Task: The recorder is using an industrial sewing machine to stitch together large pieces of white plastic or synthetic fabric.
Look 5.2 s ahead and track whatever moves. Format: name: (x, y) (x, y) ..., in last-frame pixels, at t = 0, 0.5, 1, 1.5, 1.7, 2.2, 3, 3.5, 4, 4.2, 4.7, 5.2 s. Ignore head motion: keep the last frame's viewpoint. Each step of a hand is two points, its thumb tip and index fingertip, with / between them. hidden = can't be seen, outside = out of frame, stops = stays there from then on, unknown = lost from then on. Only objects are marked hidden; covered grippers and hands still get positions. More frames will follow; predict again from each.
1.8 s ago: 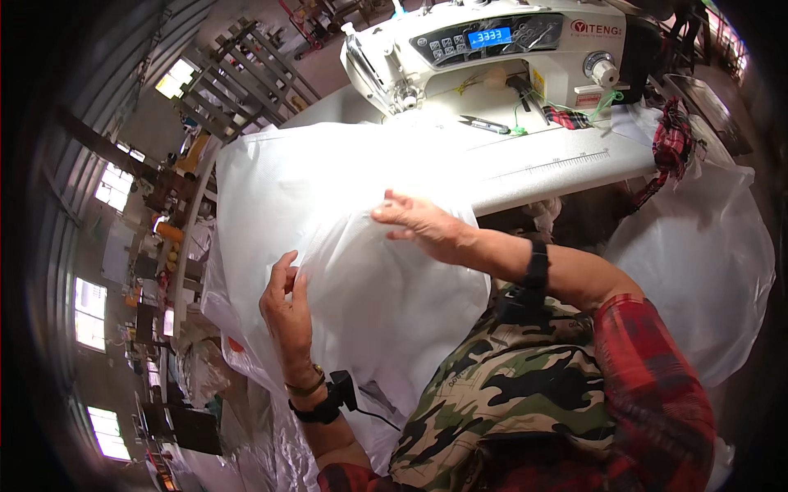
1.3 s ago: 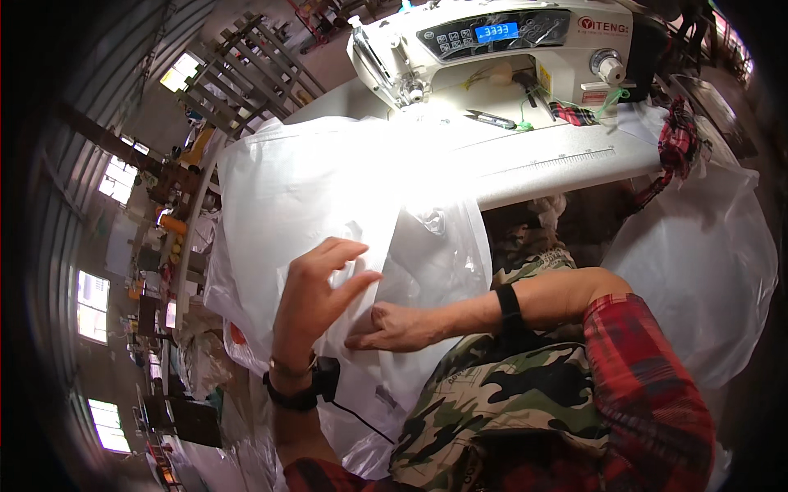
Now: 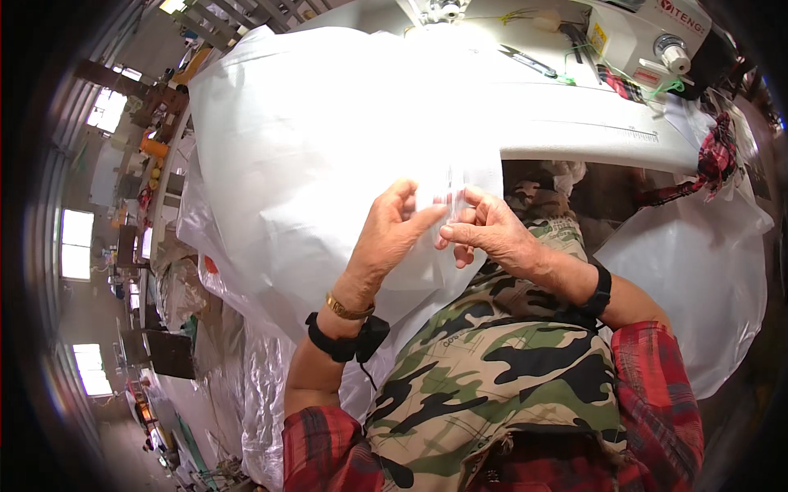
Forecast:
large white woven plastic sack with liner: (342, 178) (338, 178) (338, 178) (342, 167) (340, 167) (343, 165) (329, 159) (325, 162) (299, 104) (289, 122) (295, 154) (301, 163)
left hand: (435, 203)/(428, 204) (420, 206)/(404, 206) (417, 195)/(414, 201) (418, 200)/(417, 213) (412, 193)/(413, 209) (416, 176)/(416, 187) (437, 178)/(438, 187) (429, 189)/(417, 203) (362, 139)/(347, 140) (371, 183)/(368, 178) (385, 204)/(389, 210) (393, 207)/(392, 213)
right hand: (444, 226)/(434, 207) (453, 224)/(454, 235) (431, 240)/(446, 231) (411, 238)/(420, 233) (411, 240)/(423, 239) (428, 218)/(429, 194) (460, 211)/(472, 216) (430, 251)/(441, 237) (293, 198)/(277, 203) (302, 219)/(298, 217) (444, 89)/(430, 81) (447, 76)/(446, 73)

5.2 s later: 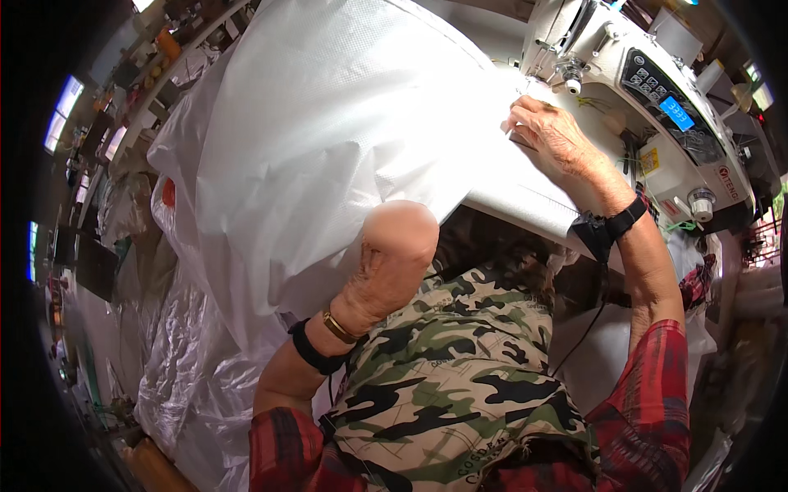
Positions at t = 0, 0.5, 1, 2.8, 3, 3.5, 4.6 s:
large white woven plastic sack with liner: (339, 141) (336, 165) (332, 166) (364, 163) (361, 165) (361, 160) (358, 144)
left hand: (420, 235)/(418, 241) (425, 254)/(443, 214) (439, 227)/(442, 208) (484, 265)/(492, 241) (479, 266)/(487, 239) (483, 254)/(489, 231) (477, 205)/(475, 198)
right hand: (518, 130)/(518, 127) (512, 117)/(514, 117) (510, 119)/(513, 116) (516, 134)/(530, 117) (513, 136)/(528, 121) (516, 134)/(522, 128) (415, 288)/(417, 277)

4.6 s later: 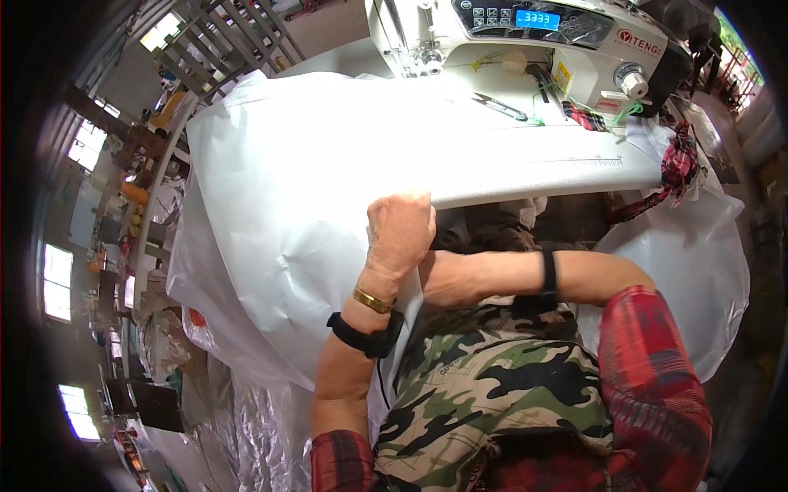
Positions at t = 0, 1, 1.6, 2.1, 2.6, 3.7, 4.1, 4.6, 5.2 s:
large white woven plastic sack with liner: (308, 209) (306, 184) (304, 219) (329, 229) (321, 226) (322, 241) (328, 252) (344, 240) (340, 269)
left hand: (425, 207)/(421, 202) (395, 174)/(383, 149) (326, 176)/(310, 161) (331, 187)/(318, 173) (420, 294)/(407, 280) (348, 311)/(352, 309) (408, 333)/(394, 339) (414, 328)/(417, 328) (422, 328)/(419, 332)
right hand: (412, 301)/(411, 291) (440, 132)/(430, 120) (421, 314)/(421, 308) (500, 298)/(501, 289) (430, 281)/(441, 277) (437, 283)/(438, 269) (425, 414)/(432, 397) (416, 423)/(419, 414) (505, 320)/(502, 311)

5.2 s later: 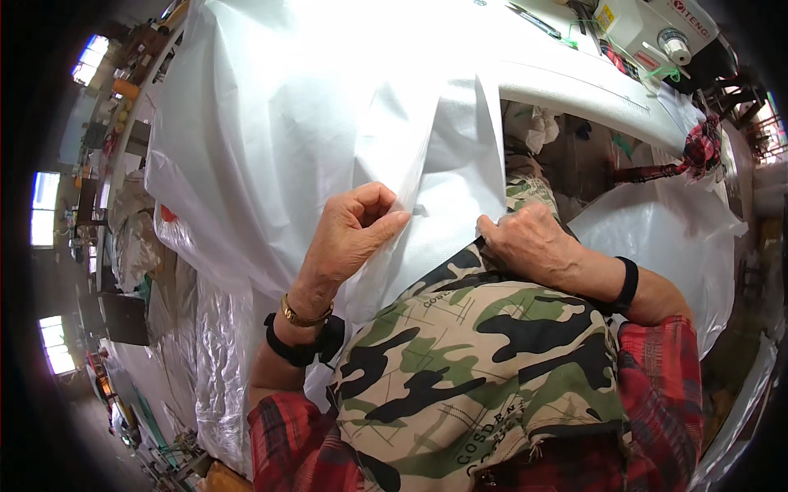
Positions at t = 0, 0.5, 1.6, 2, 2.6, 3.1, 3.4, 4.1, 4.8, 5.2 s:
large white woven plastic sack with liner: (326, 135) (302, 133) (299, 70) (286, 96) (291, 111) (288, 144) (298, 122) (307, 149) (302, 149) (295, 150)
left hand: (406, 214)/(402, 219) (411, 215)/(418, 213) (366, 227)/(367, 227) (381, 222)/(379, 218) (415, 247)/(409, 245) (424, 257)/(420, 261) (421, 259)/(414, 264) (420, 234)/(414, 231) (390, 241)/(390, 206) (400, 238)/(392, 199)
right hand: (499, 235)/(497, 226) (418, 288)/(414, 267) (325, 197)/(310, 185) (427, 118)/(422, 105) (433, 129)/(429, 105) (444, 188)/(416, 160) (440, 202)/(424, 182) (439, 196)/(436, 181) (418, 145)/(428, 134) (413, 147)/(414, 140)

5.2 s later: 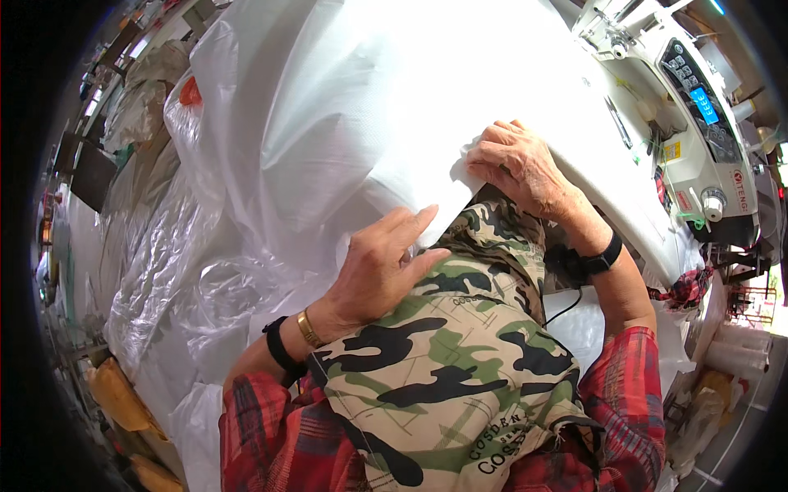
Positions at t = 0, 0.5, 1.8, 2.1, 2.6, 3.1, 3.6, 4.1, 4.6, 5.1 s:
large white woven plastic sack with liner: (369, 111) (362, 111) (371, 87) (369, 87) (392, 64) (411, 37) (412, 22) (397, 26) (388, 49) (410, 67)
left hand: (423, 245)/(436, 207) (429, 238)/(435, 214) (440, 200)/(450, 190) (420, 209)/(433, 194) (460, 247)/(473, 234) (484, 212)/(476, 207) (533, 127)/(528, 130) (552, 81)/(547, 79) (437, 61)/(435, 33) (435, 50)/(430, 28)
right hand: (473, 172)/(476, 165) (468, 204)/(461, 183) (496, 146)/(515, 129) (514, 113)/(528, 89) (540, 84)/(559, 72) (538, 91)/(558, 81) (544, 86)/(558, 82) (555, 87)/(556, 84) (509, 144)/(514, 140) (470, 242)/(477, 239)

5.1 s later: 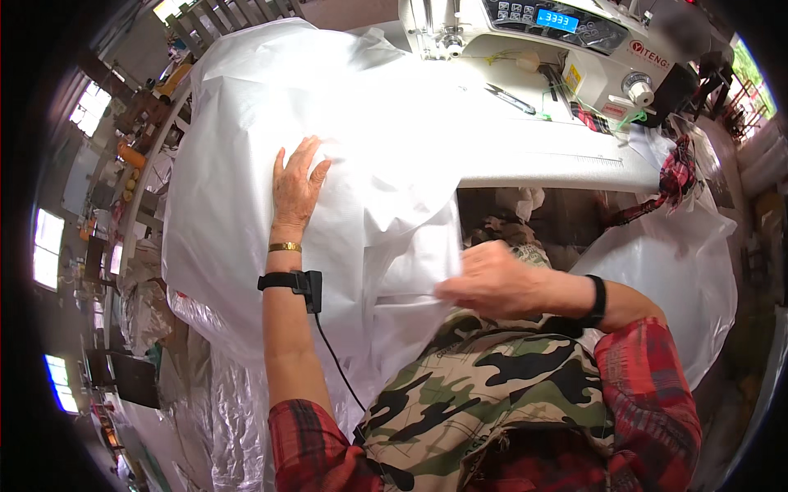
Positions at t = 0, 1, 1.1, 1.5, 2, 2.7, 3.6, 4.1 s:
large white woven plastic sack with liner: (320, 197) (343, 177) (343, 179) (344, 184) (346, 192) stops
left hand: (332, 162)/(319, 142) (445, 203)/(451, 190) (431, 199)/(433, 189) (419, 186)/(414, 185) (430, 218)/(421, 212) (439, 219)/(441, 217) (428, 213)/(430, 218) (426, 215)/(428, 222)
right hand: (449, 299)/(451, 294) (476, 269)/(480, 261) (455, 260)/(460, 247) (417, 222)/(417, 216) (453, 297)/(447, 314) (429, 301)/(439, 315) (448, 250)/(443, 263) (450, 261)/(446, 274)

